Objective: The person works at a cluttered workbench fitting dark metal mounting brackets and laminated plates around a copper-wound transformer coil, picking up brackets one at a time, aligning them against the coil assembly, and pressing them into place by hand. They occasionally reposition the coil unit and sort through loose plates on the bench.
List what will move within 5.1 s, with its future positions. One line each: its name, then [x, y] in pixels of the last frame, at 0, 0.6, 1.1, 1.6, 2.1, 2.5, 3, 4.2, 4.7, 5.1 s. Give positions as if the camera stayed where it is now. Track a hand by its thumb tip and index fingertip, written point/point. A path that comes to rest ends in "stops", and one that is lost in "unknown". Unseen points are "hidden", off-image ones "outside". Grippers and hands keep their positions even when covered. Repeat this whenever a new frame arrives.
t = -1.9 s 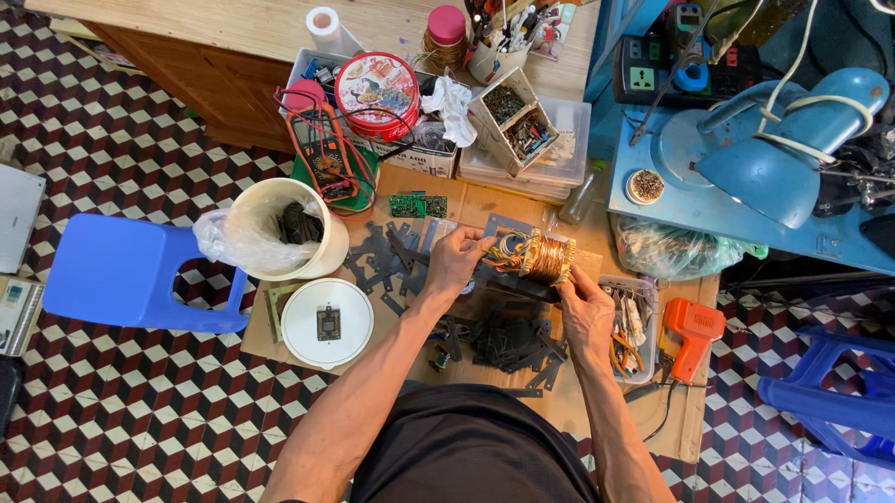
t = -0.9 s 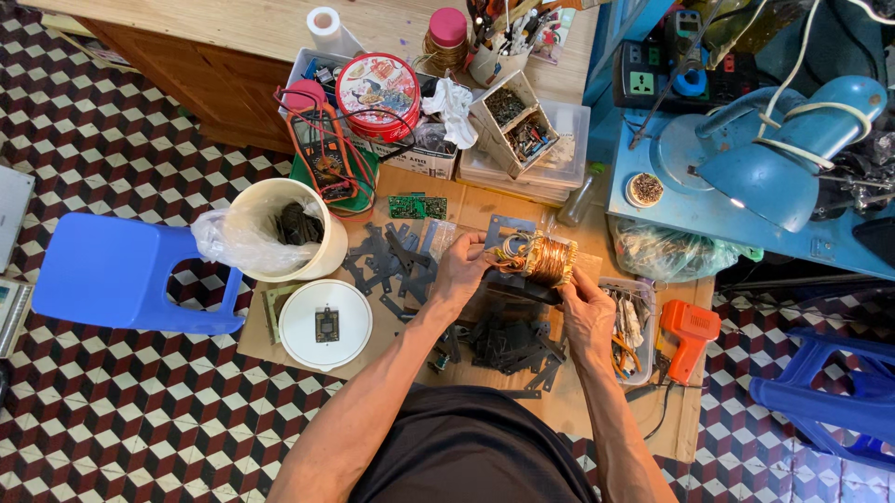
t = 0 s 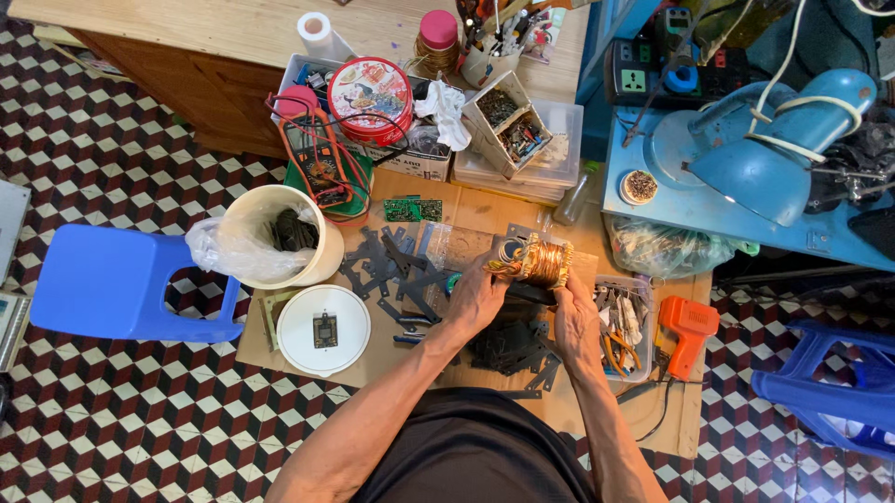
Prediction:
left hand: [509, 272]/[505, 254] [507, 285]/[502, 279] [497, 293]/[504, 282] [497, 288]/[488, 297] [504, 281]/[499, 280] [498, 276]/[497, 265] [503, 285]/[500, 272] [508, 279]/[499, 264] [515, 275]/[508, 257] [514, 279]/[507, 261]
right hand: [560, 285]/[554, 259] [552, 302]/[563, 266] [548, 300]/[561, 273] [549, 307]/[551, 282] [551, 299]/[550, 271] [548, 283]/[548, 259] [554, 283]/[550, 260] [557, 283]/[551, 264] [560, 287]/[555, 272] [557, 289]/[558, 273]

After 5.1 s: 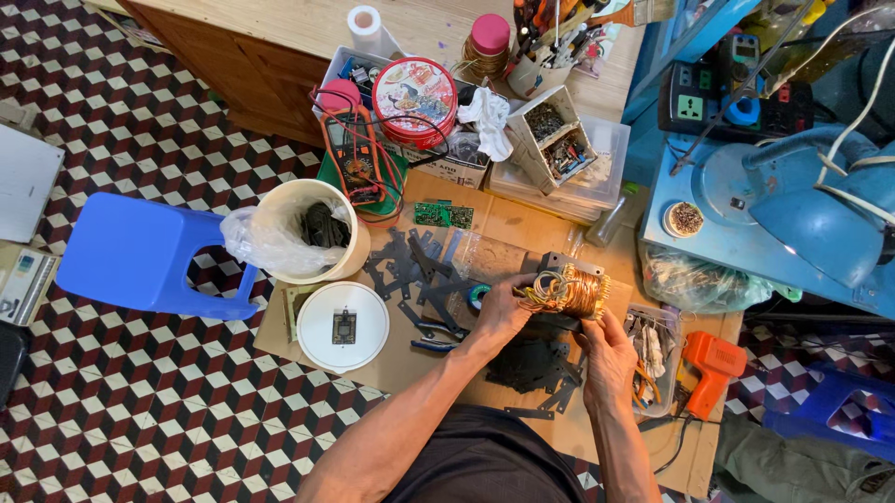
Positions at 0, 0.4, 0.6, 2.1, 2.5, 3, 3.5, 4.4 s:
left hand: [543, 303]/[537, 282] [539, 310]/[538, 284] [540, 306]/[538, 285] [456, 289]/[463, 293] [473, 215]/[470, 201] [506, 84]/[499, 63] outside [454, 176]/[443, 148]
right hand: [587, 319]/[589, 302] [581, 330]/[585, 308] [583, 329]/[585, 307] [629, 355]/[636, 340] [636, 298]/[638, 282] [614, 307]/[616, 294] [609, 301]/[612, 286] [751, 415]/[759, 404]

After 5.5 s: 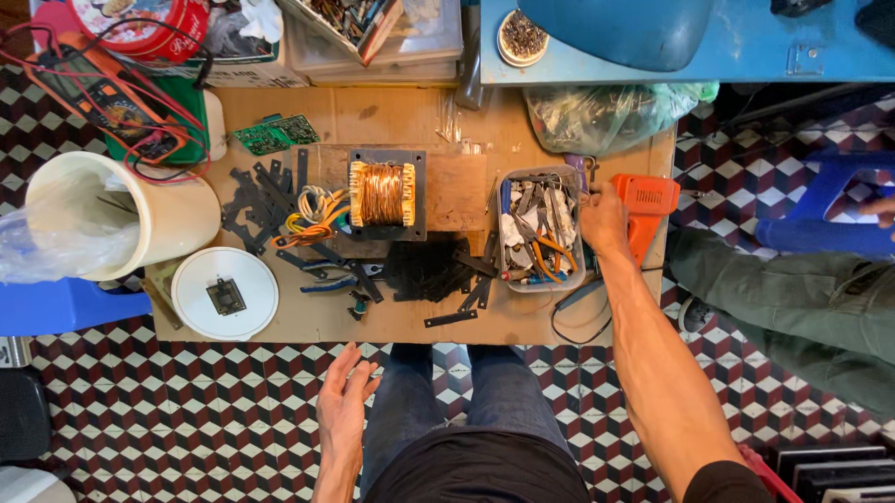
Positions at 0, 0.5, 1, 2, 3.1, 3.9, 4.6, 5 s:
blue-handled pliers: [340, 275] [340, 275] [340, 275] [338, 274] [263, 192] stops
purple-tipped tool: [576, 168] [597, 187] [648, 246] hidden hidden hidden hidden hidden
left hand: [361, 363]/[352, 347] [336, 344]/[330, 327] [313, 327]/[315, 312] [325, 287]/[324, 278] [289, 302]/[283, 269] [362, 315]/[366, 289] [329, 276]/[311, 256] [417, 285]/[403, 277]
right hand: [580, 186]/[587, 180] [603, 203]/[598, 220] [677, 241]/[669, 241] [528, 350]/[531, 335] [424, 281]/[438, 262] [436, 264]/[433, 269] [459, 308]/[466, 306] [448, 295]/[462, 290]

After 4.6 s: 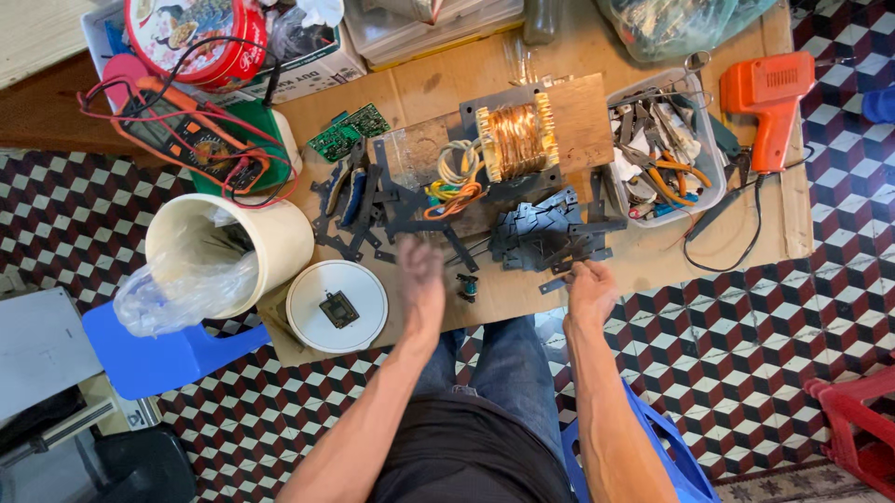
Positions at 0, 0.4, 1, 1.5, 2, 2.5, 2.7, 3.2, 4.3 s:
stack of dark lamination plates: [536, 232] [540, 236] [532, 236] [513, 237] [502, 233] [514, 272] [533, 264] [539, 246] [579, 205]
E-shaped steel plate: hidden hidden hidden hidden hidden hidden hidden [500, 252] [528, 233]
E-shaped steel plate: hidden hidden hidden hidden hidden hidden hidden [589, 241] [642, 187]
left hand: [435, 252]/[408, 239] [527, 240]/[505, 238] [520, 236]/[512, 243] [491, 241]/[483, 227] [468, 242]/[466, 230] [494, 265]/[493, 261] [503, 253]/[505, 253] [488, 248]/[493, 238] [500, 231]/[493, 190]
right hand: [575, 255]/[580, 252] [561, 244]/[571, 236] [555, 235]/[556, 245] [572, 240]/[590, 231] [587, 242]/[602, 223] [542, 254]/[539, 255] [581, 251]/[578, 246] [616, 240]/[610, 234] [682, 201]/[684, 168]

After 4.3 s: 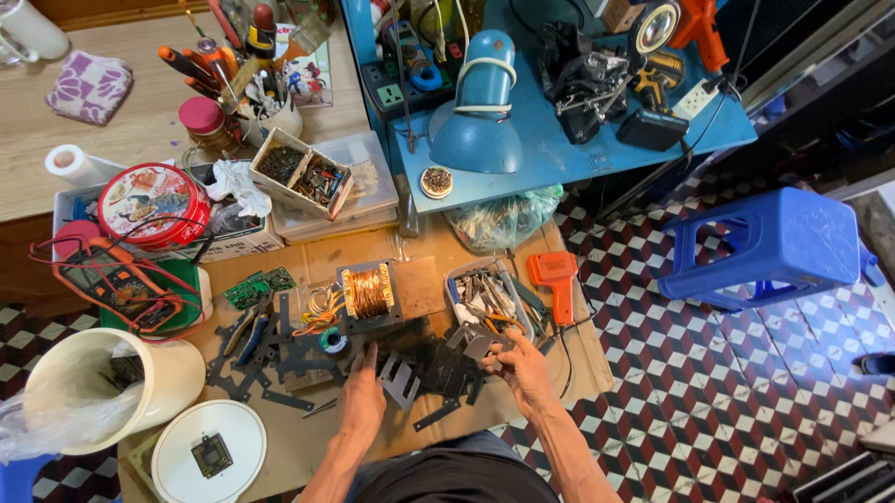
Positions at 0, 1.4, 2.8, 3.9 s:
E-shaped steel plate: [399, 380] [299, 346] [301, 318] [354, 290]
E-shaped steel plate: [478, 344] [456, 282] [411, 272] hidden
left hand: [376, 379]/[371, 344] [301, 384]/[300, 369] [294, 343]/[298, 335] [347, 316]/[354, 313]
right hand: [503, 354]/[506, 331] [473, 289]/[468, 283] [417, 281]/[411, 270] [433, 304]/[426, 284]

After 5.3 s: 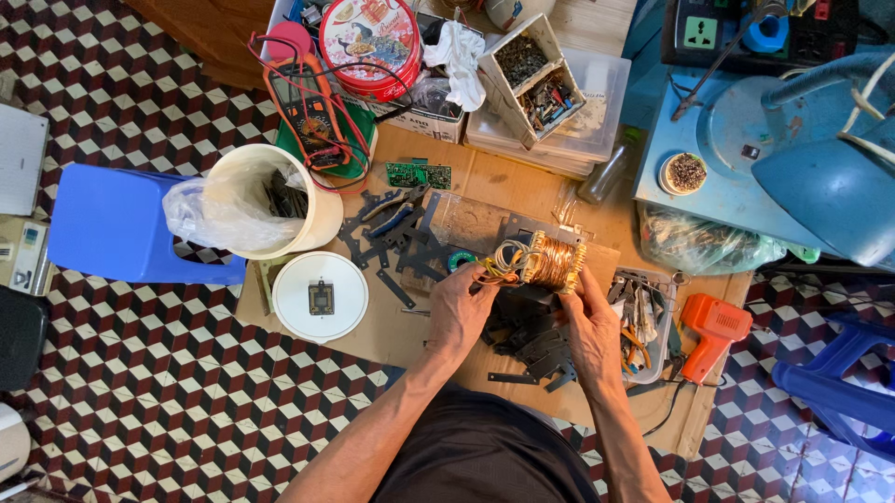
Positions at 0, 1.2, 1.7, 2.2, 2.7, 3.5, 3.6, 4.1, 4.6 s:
E-shaped steel plate: hidden hidden hidden hidden [477, 304] [477, 295] [470, 292] [456, 267] [456, 274]
E-shaped steel plate: hidden hidden hidden hidden hidden hidden hidden [576, 342] [602, 363]
left hand: [496, 280]/[492, 268] [506, 281]/[504, 269] [501, 258]/[497, 250] [499, 255]/[495, 253] [447, 301]/[453, 293] [479, 311]/[469, 312] [476, 310]/[466, 302] [463, 283]/[460, 282] [460, 273]/[454, 269]
right hand: [569, 293]/[578, 262] [556, 293]/[573, 244] [563, 282]/[560, 258] [554, 271]/[557, 245] [585, 316]/[586, 296] [546, 313]/[563, 308] [543, 311]/[558, 307] [584, 355]/[593, 351] [618, 348]/[620, 327]

